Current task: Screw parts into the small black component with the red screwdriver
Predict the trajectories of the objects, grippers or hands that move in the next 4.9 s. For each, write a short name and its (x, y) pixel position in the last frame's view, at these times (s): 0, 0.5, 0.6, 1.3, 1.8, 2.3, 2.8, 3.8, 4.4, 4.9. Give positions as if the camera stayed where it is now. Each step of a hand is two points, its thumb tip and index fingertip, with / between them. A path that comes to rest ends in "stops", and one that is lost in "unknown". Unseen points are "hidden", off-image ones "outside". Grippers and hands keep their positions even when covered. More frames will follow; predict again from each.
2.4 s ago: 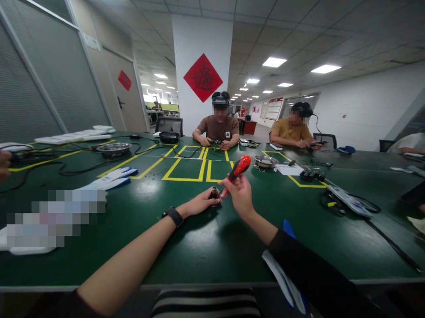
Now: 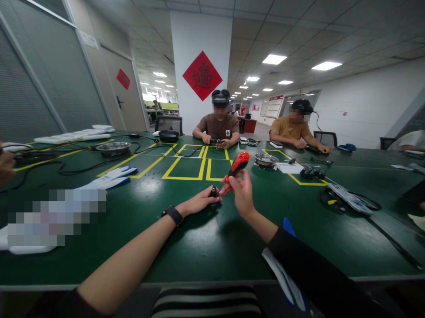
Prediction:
red and black screwdriver: (235, 168) (231, 168) (232, 167) (237, 167) (236, 169) (232, 167) (235, 169) (238, 168) (254, 173) (264, 176)
right hand: (231, 178)/(234, 172) (228, 179)/(229, 171) (228, 179)/(230, 171) (233, 176)/(234, 171) (229, 178)/(234, 173) (226, 180)/(229, 176) (230, 178)/(232, 172) (230, 177)/(233, 174) (245, 171)/(242, 175) (262, 172)/(254, 175)

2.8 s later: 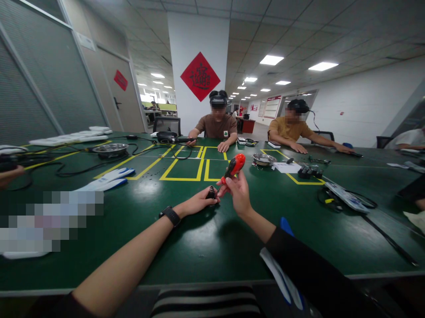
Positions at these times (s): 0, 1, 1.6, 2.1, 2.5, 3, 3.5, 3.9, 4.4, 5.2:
red and black screwdriver: (232, 170) (234, 169) (250, 173) (261, 176) (255, 176) (248, 176) (242, 177) stops
small black component: (211, 194) (211, 193) (211, 195) (208, 192) (207, 188) (187, 185) (152, 177) (153, 176) (150, 175) (159, 172)
left hand: (218, 201)/(219, 197) (219, 199)/(219, 197) (219, 202)/(220, 197) (215, 203)/(212, 196) (213, 193)/(211, 194) (190, 189)/(188, 191) (150, 180)/(146, 178) (149, 175)/(148, 175) (150, 171)/(149, 172) (156, 170)/(160, 171)
right hand: (227, 178)/(229, 173) (227, 177)/(230, 175) (242, 172)/(239, 175) (258, 172)/(251, 175) (252, 172)/(246, 174) (243, 173)/(239, 176) (236, 175)/(233, 178) stops

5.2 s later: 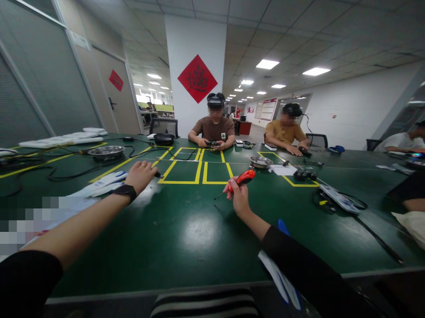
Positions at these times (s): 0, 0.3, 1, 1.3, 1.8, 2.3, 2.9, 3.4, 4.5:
small black component: (158, 175) (201, 196) (215, 209) stops
left hand: (155, 174)/(160, 175) (202, 201)/(202, 193) (223, 215)/(223, 207) (202, 192)/(209, 189) (159, 176)/(145, 174) (175, 168)/(174, 169) (186, 186)/(189, 182) (202, 193)/(205, 189) (188, 180)/(187, 179)

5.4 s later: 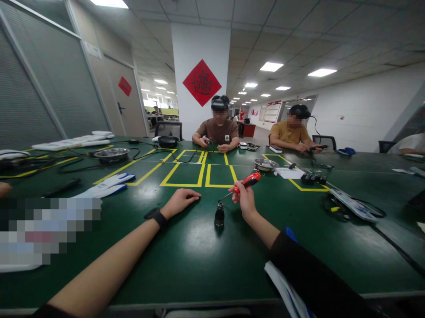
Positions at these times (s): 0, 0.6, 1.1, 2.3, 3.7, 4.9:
red and black screwdriver: (244, 184) (238, 189) stops
left hand: (199, 198)/(202, 197) (191, 189)/(195, 187) (157, 182)/(160, 183) (195, 197)/(197, 194) (192, 190)/(197, 192) (199, 195)/(199, 192)
right hand: (238, 182)/(235, 186) (231, 186)/(229, 186) (230, 186)/(230, 187) (228, 187)/(227, 187) (233, 185)/(231, 186) (233, 184)/(230, 185)

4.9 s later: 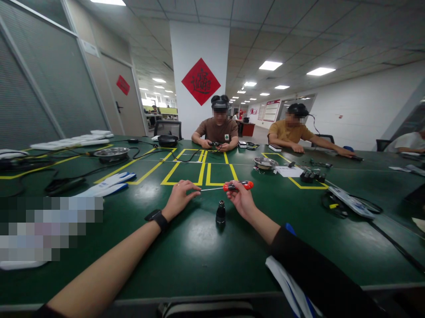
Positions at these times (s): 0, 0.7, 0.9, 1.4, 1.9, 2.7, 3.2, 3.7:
red and black screwdriver: (236, 186) (226, 205) (228, 207) (230, 195) (230, 195) hidden hidden hidden
small black component: (220, 213) (220, 213) (220, 213) (220, 213) (220, 213) (211, 198) stops
small metal screw: (200, 190) (213, 184) (215, 188) (219, 192) (220, 192) hidden hidden hidden
left hand: (200, 193)/(200, 190) (212, 186)/(214, 184) (216, 188)/(216, 181) (222, 194)/(224, 190) (218, 190)/(222, 188) (217, 204)/(217, 199) stops
right hand: (234, 182)/(231, 183) (231, 205)/(220, 205) (232, 200)/(222, 205) (221, 197)/(221, 195) (224, 193)/(224, 192) (219, 201)/(218, 201) (220, 200)/(219, 200) (219, 203)/(217, 203)

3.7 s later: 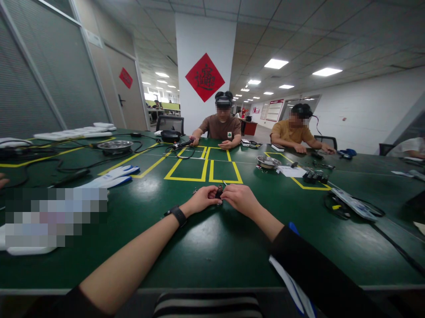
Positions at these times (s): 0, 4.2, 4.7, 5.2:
red and black screwdriver: (244, 204) (244, 204) (237, 179) (269, 175)
left hand: (224, 203)/(222, 198) (225, 204)/(227, 191) (225, 202)/(225, 190) (226, 202)/(226, 194)
right hand: (224, 199)/(222, 199) (243, 187)/(236, 180) (239, 178)/(234, 175) (253, 177)/(247, 177)

